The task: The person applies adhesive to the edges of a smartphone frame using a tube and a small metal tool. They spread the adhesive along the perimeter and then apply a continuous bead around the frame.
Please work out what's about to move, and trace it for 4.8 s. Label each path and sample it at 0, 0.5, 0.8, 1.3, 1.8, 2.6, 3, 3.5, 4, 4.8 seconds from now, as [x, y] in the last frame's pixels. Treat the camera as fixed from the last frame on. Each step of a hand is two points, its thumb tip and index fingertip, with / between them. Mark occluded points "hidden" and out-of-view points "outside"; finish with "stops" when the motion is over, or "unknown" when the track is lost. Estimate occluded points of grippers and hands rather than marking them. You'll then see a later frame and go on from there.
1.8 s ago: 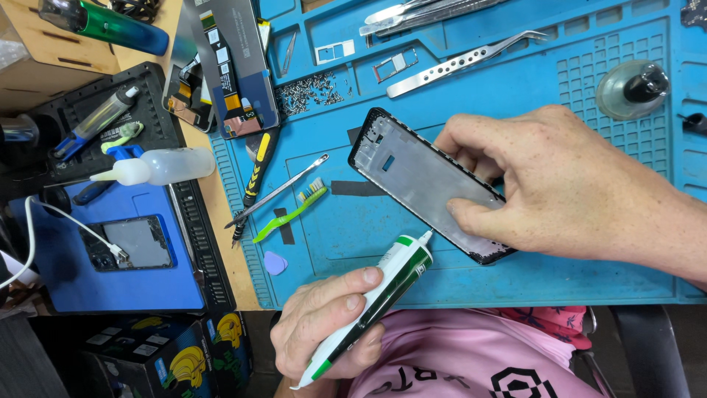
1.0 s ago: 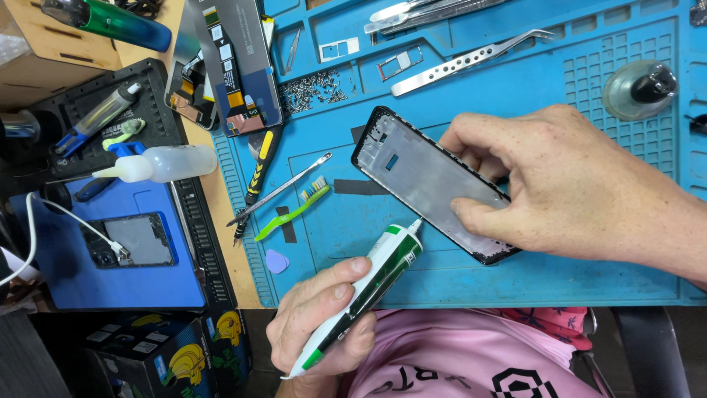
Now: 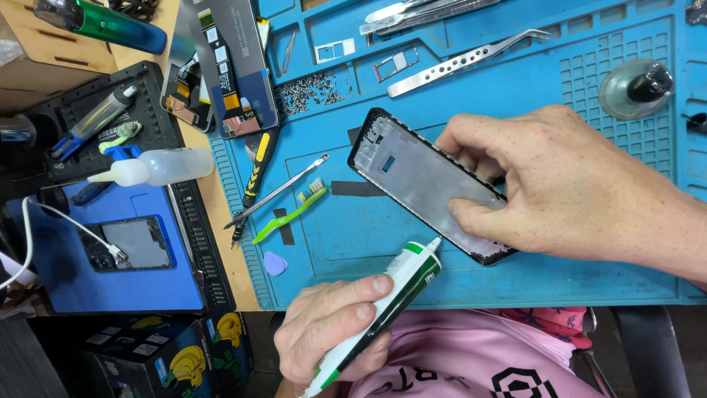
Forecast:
green and white adhesive tube: [373, 313] [382, 319] [338, 307] [362, 306] [355, 302] [343, 296] [333, 293] [339, 294] [354, 303] [371, 317]
black and grey smartphone frame: [435, 186] [436, 186] [440, 198] stops
left hand: [389, 333]/[371, 306] [393, 332]/[379, 310] [347, 331]/[324, 299] [378, 327]/[354, 300] [369, 320]/[344, 294] [355, 310]/[330, 288] [348, 307]/[320, 281] [352, 310]/[328, 286] [368, 314]/[342, 289] [382, 327]/[364, 307]
right hand: [467, 206]/[449, 186] [469, 207]/[445, 187] [469, 213]/[446, 196] [472, 215]/[448, 205] [471, 214]/[451, 203] [473, 215]/[453, 202] [469, 217]/[451, 200] [473, 216]/[455, 201] [468, 215]/[450, 201] [473, 218]/[449, 204]

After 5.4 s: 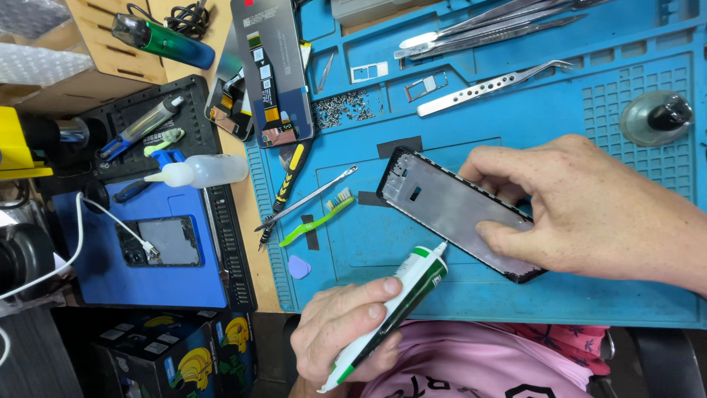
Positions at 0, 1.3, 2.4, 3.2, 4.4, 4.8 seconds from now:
green and white adhesive tube: [387, 315] [351, 296] [345, 295] [356, 301] [342, 300] [342, 299]
black and grey smartphone frame: [462, 212] [467, 215] [468, 214] [469, 216] [482, 226] [483, 225]
left hand: [395, 333]/[378, 309] [363, 309]/[339, 283] [360, 307]/[332, 280] [370, 308]/[344, 283] [353, 315]/[330, 287] [354, 312]/[331, 285]
right hand: [488, 230]/[466, 216] [486, 233]/[466, 211] [489, 233]/[470, 211] [490, 233]/[471, 216] [496, 229]/[484, 221] [500, 228]/[485, 221]

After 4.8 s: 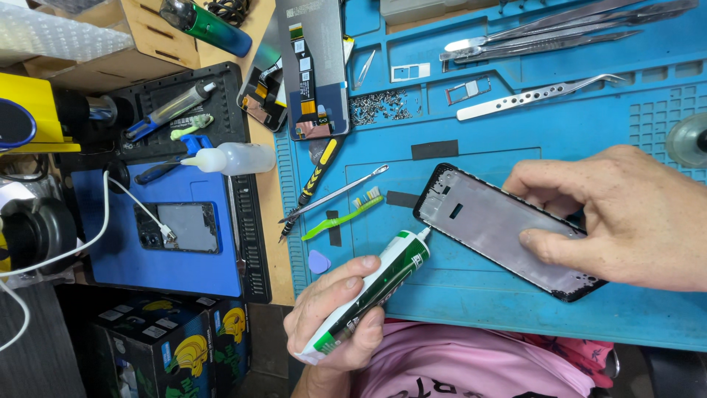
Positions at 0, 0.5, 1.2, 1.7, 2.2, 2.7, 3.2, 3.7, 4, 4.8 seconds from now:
green and white adhesive tube: [367, 294] [359, 291] [351, 287] [353, 287] [356, 289] [371, 297] [371, 297] [302, 293] [293, 297] [292, 309]
black and grey smartphone frame: [509, 231] [508, 231] [510, 231] [510, 230] [510, 230] [511, 230] [512, 230] [515, 228] [554, 234] [562, 143]
left hand: [378, 308]/[356, 279] [372, 305]/[351, 276] [365, 300]/[342, 271] [367, 300]/[343, 274] [370, 303]/[346, 275] [383, 312]/[363, 286] [381, 309]/[358, 283] [291, 313]/[285, 274] [277, 310]/[281, 268] [271, 325]/[280, 280]
right hand: [527, 235]/[511, 227] [526, 236]/[511, 223] [526, 236]/[510, 223] [526, 235]/[510, 223] [526, 236]/[511, 223] [526, 236]/[511, 223] [532, 236]/[516, 223] [534, 231]/[494, 195] [587, 232]/[534, 187] [578, 204]/[608, 102]

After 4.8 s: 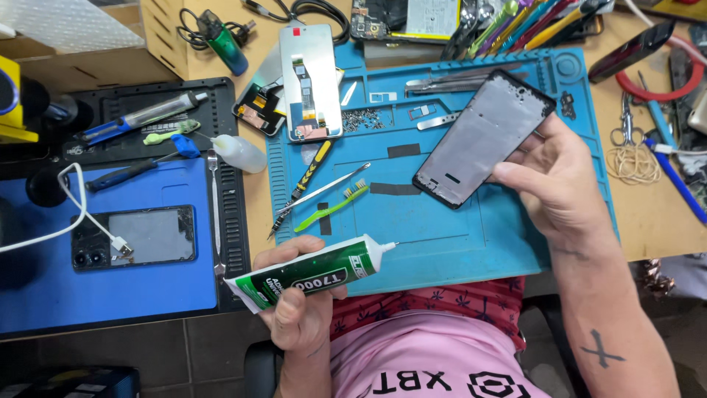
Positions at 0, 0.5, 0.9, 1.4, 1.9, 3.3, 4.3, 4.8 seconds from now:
green and white adhesive tube: [307, 274] [385, 280] [391, 262] [388, 256] [391, 259] [400, 266] stops
black and grey smartphone frame: [484, 138] [495, 169] stops
left hand: [291, 288]/[291, 252] [393, 300]/[375, 273] [394, 277]/[377, 252] [394, 271]/[378, 250] [395, 272]/[381, 251] [403, 280]/[394, 260] [408, 286]/[399, 266] [407, 285]/[397, 266]
right hand: [501, 169]/[502, 117] [474, 186]/[518, 140] [471, 192]/[520, 148] [472, 191]/[523, 148] [470, 193]/[522, 148] stops

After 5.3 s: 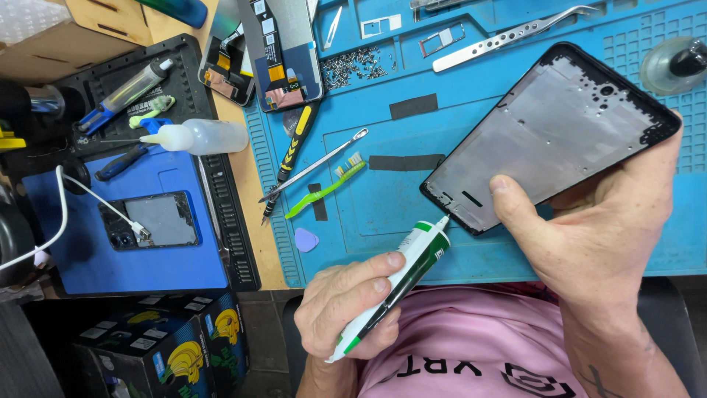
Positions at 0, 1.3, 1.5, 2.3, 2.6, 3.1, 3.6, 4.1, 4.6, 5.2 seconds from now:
green and white adhesive tube: [392, 286] [403, 298] [403, 297] [399, 294] [393, 290] [385, 284] [380, 278] [372, 277] [372, 279] [353, 283]
left hand: [396, 307]/[384, 283] [406, 322]/[398, 298] [405, 320]/[400, 298] [402, 318]/[394, 294] [398, 312]/[389, 289] [391, 302]/[377, 278] [384, 295]/[370, 270] [376, 289]/[357, 264] [377, 293]/[360, 267] [362, 298]/[342, 268]
right hand: [499, 176]/[603, 105] [499, 176]/[607, 105] [500, 177]/[607, 106] [501, 177]/[608, 106] [500, 176]/[608, 105] [500, 176]/[608, 105] [501, 174]/[606, 101] [501, 176]/[608, 101] [501, 174]/[604, 101] [507, 174]/[595, 91]

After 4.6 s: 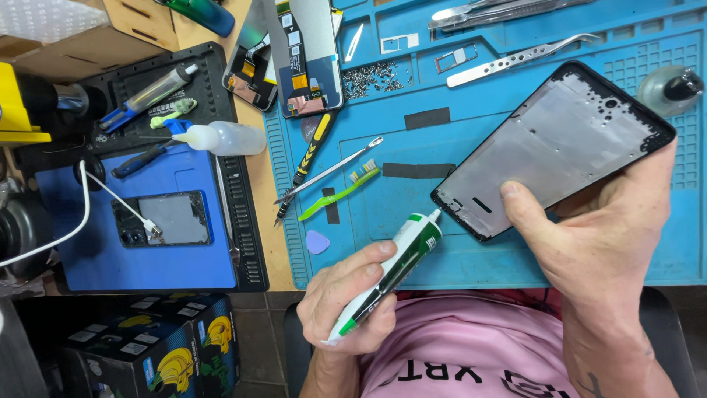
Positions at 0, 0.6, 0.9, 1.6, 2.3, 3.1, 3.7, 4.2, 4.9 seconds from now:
green and white adhesive tube: [387, 275] [368, 279] [351, 291] [391, 299] [388, 299] [392, 302] [382, 298] [406, 312] [402, 305]
black and grey smartphone frame: [550, 150] [547, 155] [500, 168] [466, 164] [466, 167] [465, 166] [469, 193] stops
left hand: [390, 290]/[376, 263] [376, 294]/[358, 264] [347, 316]/[337, 275] [392, 320]/[390, 291] [388, 319]/[384, 292] [394, 319]/[390, 298] [375, 324]/[367, 288] [404, 333]/[403, 309] [401, 324]/[399, 301]
right hand: [510, 181]/[607, 115] [517, 179]/[599, 106] [499, 185]/[516, 93] [480, 185]/[463, 141] [477, 187]/[460, 141] [477, 187]/[460, 141] [477, 201]/[470, 179] stops

